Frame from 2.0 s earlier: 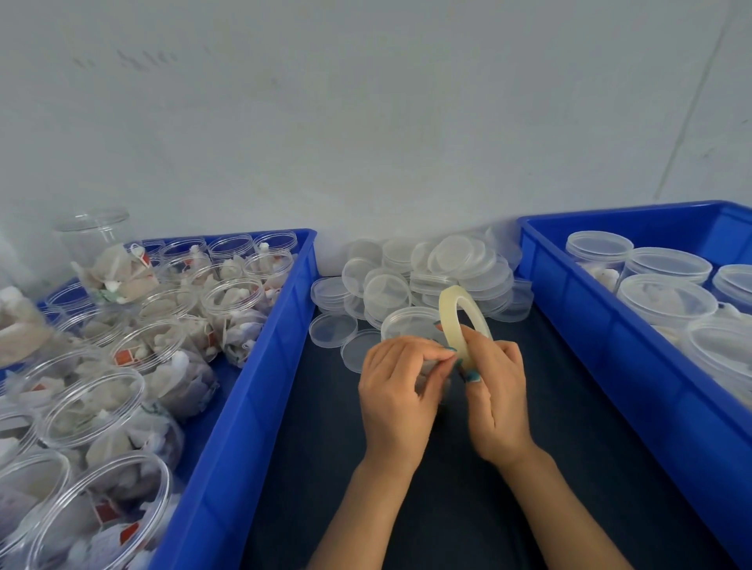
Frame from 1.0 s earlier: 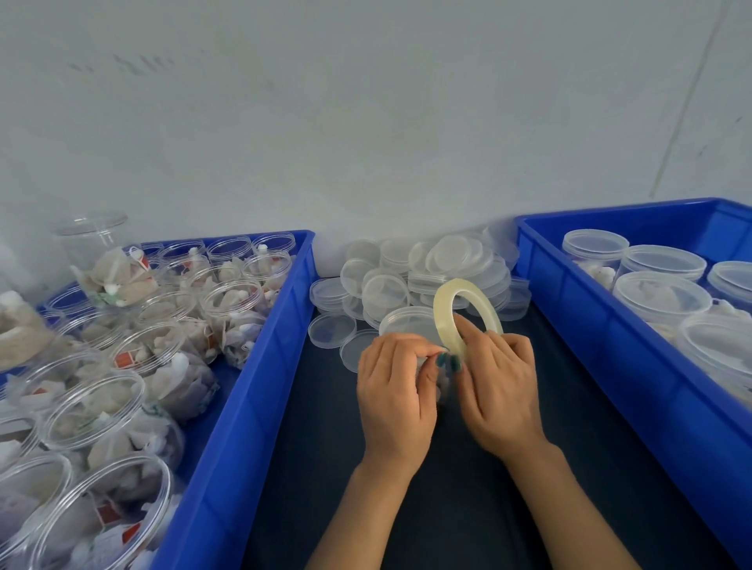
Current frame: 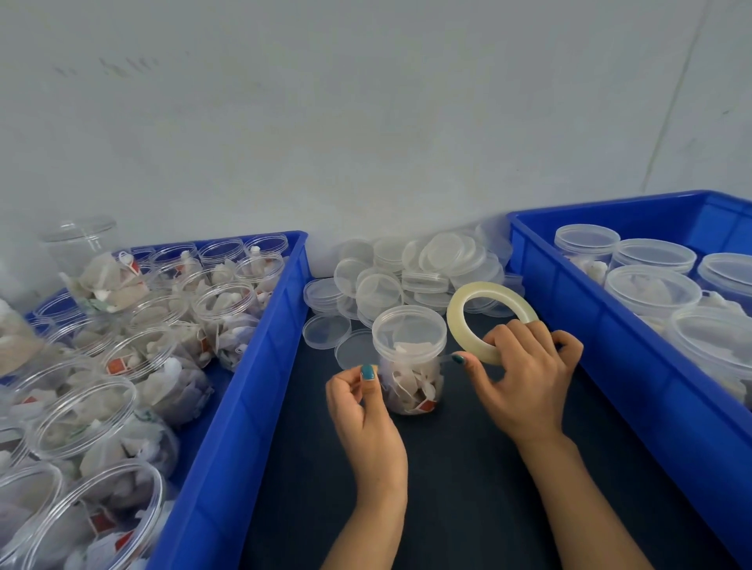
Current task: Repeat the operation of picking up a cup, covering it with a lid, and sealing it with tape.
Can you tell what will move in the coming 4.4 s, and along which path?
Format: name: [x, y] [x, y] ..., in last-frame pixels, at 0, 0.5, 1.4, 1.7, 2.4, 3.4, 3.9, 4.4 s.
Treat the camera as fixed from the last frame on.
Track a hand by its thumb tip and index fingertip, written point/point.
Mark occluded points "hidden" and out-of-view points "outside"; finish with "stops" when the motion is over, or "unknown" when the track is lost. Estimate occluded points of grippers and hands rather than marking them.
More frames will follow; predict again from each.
roll of clear yellowish tape: [492, 323] [484, 322] [487, 316] [485, 326] [487, 326] [472, 320] [467, 344] [473, 322]
lidded clear cup of sachets: [410, 361] [410, 360] [417, 362] [419, 367] [417, 375] [409, 377] [409, 381] [403, 374]
left hand: [365, 370]/[372, 371] [372, 352]/[378, 335] [465, 348]/[432, 301] [452, 364]/[434, 303] [460, 363]/[440, 316] [443, 365]/[440, 308] [467, 364]/[446, 330] [444, 359]/[432, 299]
right hand: [465, 338]/[491, 351] [457, 339]/[476, 341] [475, 344]/[474, 343] [458, 349]/[472, 348] [469, 347]/[480, 349] [460, 348]/[470, 351] [463, 363]/[472, 360] [464, 341]/[472, 357]

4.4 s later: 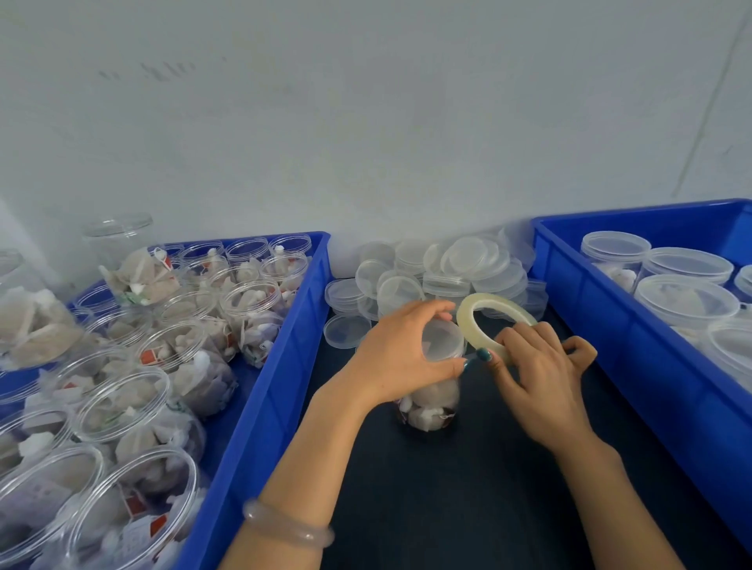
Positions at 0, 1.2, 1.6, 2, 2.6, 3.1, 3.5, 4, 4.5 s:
roll of clear yellowish tape: [498, 327] [479, 349] [494, 322] [490, 328] [490, 330] [493, 328] [493, 318] [493, 317] [486, 269]
lidded clear cup of sachets: [429, 376] [429, 384] [428, 385] [429, 385] [431, 387] [429, 386] [431, 388] [432, 385] [435, 393]
left hand: [468, 363]/[457, 303] [499, 379]/[444, 324] [469, 380]/[446, 307] [483, 370]/[438, 322] [478, 365]/[441, 313] [468, 374]/[447, 325] [484, 360]/[455, 326] [475, 359]/[451, 325] [483, 370]/[461, 334]
right hand: [489, 346]/[496, 362] [474, 373]/[488, 380] [469, 346]/[486, 358] [476, 370]/[474, 360] [480, 356]/[478, 360] [486, 345]/[482, 360] [494, 353]/[477, 361] [493, 349]/[484, 349] [475, 279]/[483, 307]

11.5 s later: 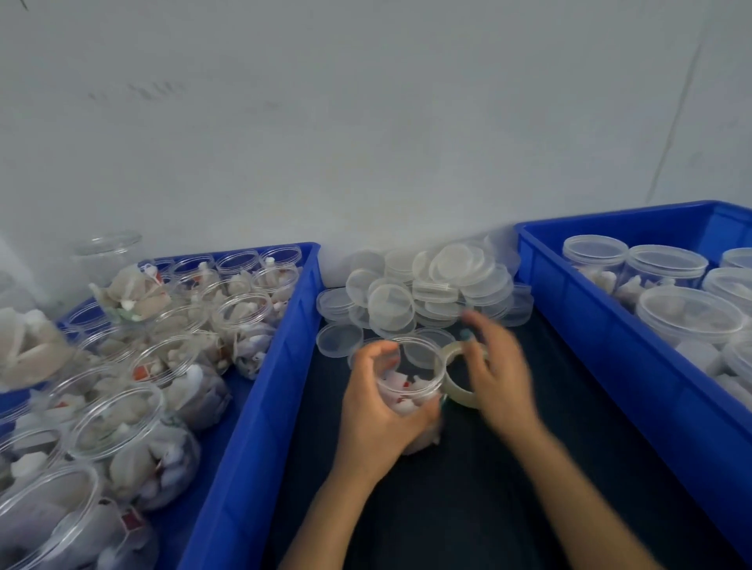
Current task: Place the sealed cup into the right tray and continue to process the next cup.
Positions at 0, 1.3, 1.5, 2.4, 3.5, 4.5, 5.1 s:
clear plastic cup of sachets: [409, 394] [424, 380] stops
translucent plastic screw lid: hidden hidden hidden hidden [532, 311] [423, 348] [421, 351]
translucent round plastic lid: hidden [483, 285] [490, 304] [508, 320] [496, 322] stops
left hand: [447, 400]/[404, 346] [456, 385]/[413, 333] [455, 384]/[414, 333] [458, 383]/[413, 333] [459, 385]/[415, 332] [456, 386]/[398, 314] [451, 379]/[396, 326]
right hand: [465, 341]/[463, 316] [490, 337]/[488, 299] [500, 337]/[506, 324] [543, 317]/[541, 307] [506, 330]/[546, 293] [402, 375]/[403, 320] [431, 428]/[412, 351]

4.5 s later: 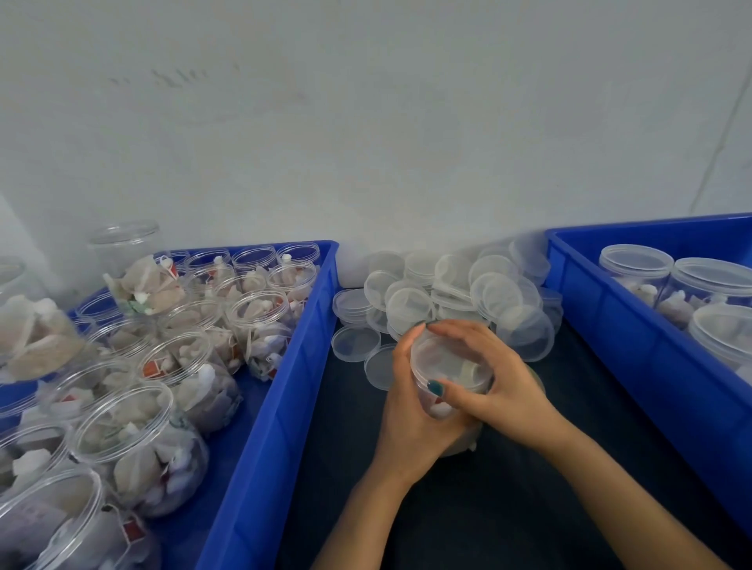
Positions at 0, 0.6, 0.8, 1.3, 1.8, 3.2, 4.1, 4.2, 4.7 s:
roll of clear yellowish tape: [508, 387] [508, 387] [508, 387] [508, 387] [508, 387] [508, 387] [511, 383] [513, 378] [525, 342]
clear plastic cup of sachets: [450, 393] [448, 394] [446, 394] [436, 381] [434, 390] [427, 378] [440, 387] [442, 388] [465, 391]
translucent plastic screw lid: [451, 358] [449, 362] [445, 364] [430, 350] [420, 350] [408, 361] [419, 354] [423, 355] [463, 362]
left hand: [486, 402]/[425, 320] [482, 395]/[422, 333] [482, 394]/[418, 336] [457, 368]/[415, 331] [441, 361]/[407, 332] [441, 370]/[402, 324] [454, 384]/[405, 329] [464, 382]/[408, 330] [492, 394]/[449, 326]
right hand: [428, 387]/[430, 327] [457, 447]/[436, 360] [454, 443]/[434, 360] [424, 419]/[432, 334] [414, 418]/[432, 331] [409, 430]/[428, 343] [503, 410]/[503, 399] [509, 392]/[510, 393] [539, 366]/[523, 358]

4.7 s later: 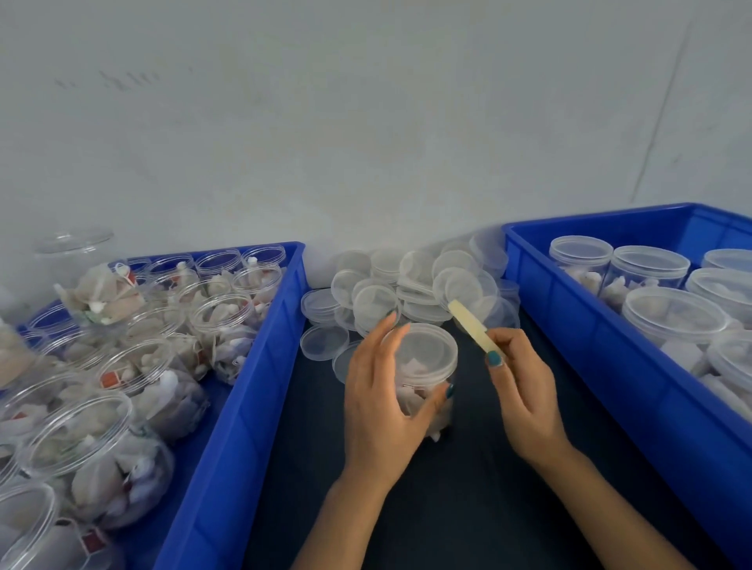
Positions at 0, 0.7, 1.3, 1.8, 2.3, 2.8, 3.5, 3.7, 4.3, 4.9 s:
roll of clear yellowish tape: [476, 330] [470, 351] [482, 333] [507, 332] [508, 334] [498, 332] [489, 331] [489, 325] [488, 337] [481, 343]
left hand: [447, 381]/[405, 320] [425, 362]/[418, 349] [422, 366]/[421, 372] [420, 395]/[421, 402] [366, 406]/[367, 408] [368, 371]/[371, 373] [461, 355]/[425, 316] [483, 369]/[424, 312] [459, 386]/[437, 315] [465, 386]/[453, 335]
right hand: [488, 352]/[476, 346] [464, 376]/[466, 377] [467, 362]/[471, 362] [485, 357]/[518, 360] [486, 354]/[520, 362] [474, 352]/[495, 352] [466, 359]/[481, 354] [488, 360]/[477, 357] [475, 361]/[482, 361] [465, 367]/[461, 356]

